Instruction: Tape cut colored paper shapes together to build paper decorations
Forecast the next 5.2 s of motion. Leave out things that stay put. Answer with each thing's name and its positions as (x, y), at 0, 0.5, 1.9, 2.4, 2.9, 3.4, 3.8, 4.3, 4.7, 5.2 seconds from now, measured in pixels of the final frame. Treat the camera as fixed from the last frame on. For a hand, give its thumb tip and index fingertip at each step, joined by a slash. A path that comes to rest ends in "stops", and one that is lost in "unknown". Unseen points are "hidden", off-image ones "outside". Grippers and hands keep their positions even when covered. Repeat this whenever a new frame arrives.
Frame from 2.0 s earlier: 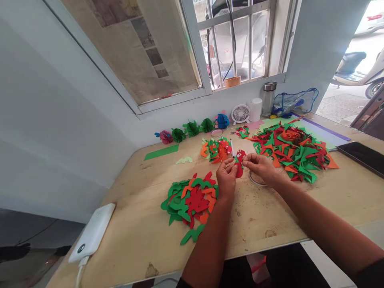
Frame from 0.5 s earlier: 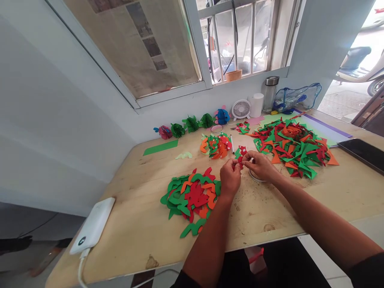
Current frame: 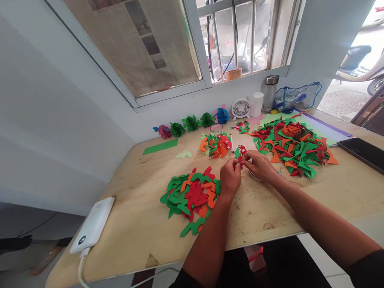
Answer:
red paper cutout with tape bits: (241, 160) (241, 160) (241, 158) (243, 162) (243, 161) (245, 157) (241, 152) stops
left hand: (239, 165)/(243, 167) (239, 166)/(243, 168) (240, 162)/(240, 162) (244, 161)/(243, 164) (244, 163)/(245, 165) (245, 165)/(244, 166) (240, 162)/(239, 159) stops
right hand: (243, 163)/(244, 164) (243, 163)/(244, 166) (246, 153)/(243, 152) (243, 157)/(246, 163) (244, 157)/(246, 162) (248, 152)/(249, 158) (258, 151)/(257, 154) (256, 157)/(254, 157) stops

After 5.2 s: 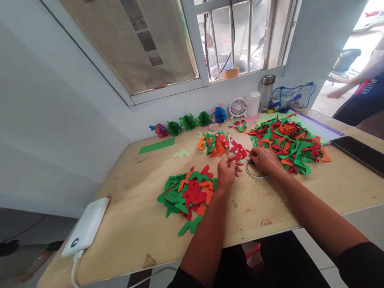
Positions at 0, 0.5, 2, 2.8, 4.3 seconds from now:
right hand: (252, 157)/(251, 157) (247, 153)/(248, 156) (239, 155)/(241, 157) stops

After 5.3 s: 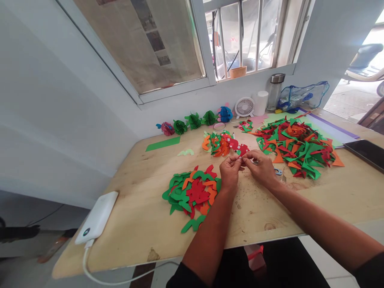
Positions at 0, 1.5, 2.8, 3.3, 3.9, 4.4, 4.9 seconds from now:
left hand: (244, 157)/(240, 159) (245, 159)/(241, 160) (247, 159)/(245, 162) (248, 158)/(247, 164) (241, 155)/(236, 156) (239, 155)/(236, 156) (249, 160)/(248, 160)

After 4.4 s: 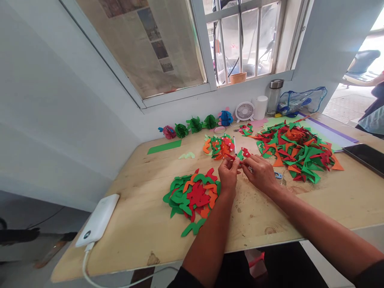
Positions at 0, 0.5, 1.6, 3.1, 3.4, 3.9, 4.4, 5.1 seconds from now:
red paper cutout with tape bits: (235, 158) (242, 158) (244, 169) (242, 169) (242, 169) (244, 171) (245, 173) (246, 175)
left hand: (239, 158)/(236, 159) (249, 163)/(248, 164) (247, 163)/(244, 166) (244, 163)/(239, 164) (244, 163)/(239, 161) (245, 166)/(241, 160) (246, 167)/(245, 162) (246, 167)/(247, 164)
right hand: (244, 164)/(244, 168) (247, 157)/(247, 161) (250, 155)/(251, 161) (252, 163)/(252, 165) (253, 162)/(252, 164) (249, 158)/(250, 160) (247, 163)/(248, 165) (247, 163)/(248, 165)

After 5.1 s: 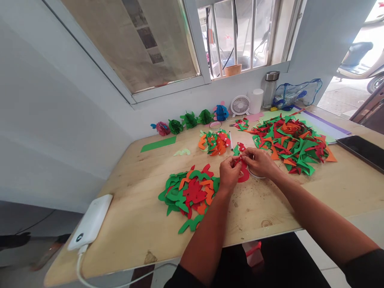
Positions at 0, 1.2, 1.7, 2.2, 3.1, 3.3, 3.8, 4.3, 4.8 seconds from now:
red paper cutout with tape bits: (242, 170) (241, 171) (240, 169) (238, 169) (247, 176) stops
left hand: (242, 162)/(243, 159) (240, 161)/(242, 163) (240, 158)/(240, 162) (238, 157)/(237, 162) (248, 169)/(251, 172) stops
right hand: (243, 158)/(244, 160) (244, 155)/(242, 158) (242, 156)/(244, 161) (247, 152)/(248, 157) (251, 159)/(249, 160) stops

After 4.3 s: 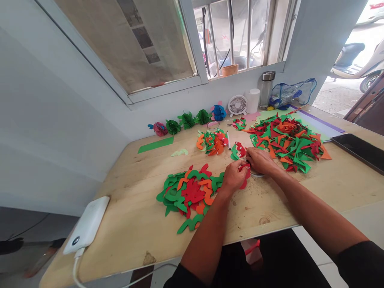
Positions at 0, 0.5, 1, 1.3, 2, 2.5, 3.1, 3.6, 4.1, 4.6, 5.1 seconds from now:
red paper cutout with tape bits: (245, 175) (244, 175) (244, 174) (234, 166) (236, 165) (238, 161) (239, 161) (235, 154) stops
left hand: (247, 167)/(250, 169) (247, 168)/(250, 169) (245, 166)/(247, 168) (232, 155)/(233, 158) (233, 154)/(233, 156) (242, 158)/(240, 159) (247, 163)/(245, 165) (245, 158)/(242, 162) (244, 159)/(242, 162) (241, 160)/(240, 163) (240, 162)/(241, 164)
right hand: (248, 158)/(247, 159) (248, 158)/(248, 159) (248, 152)/(248, 154) (242, 151)/(244, 155) (237, 161)/(239, 163) (241, 154)/(242, 156) (241, 154)/(243, 156) (241, 155)/(242, 157) (241, 155)/(242, 157) (241, 157)/(242, 159) (242, 158)/(242, 160)

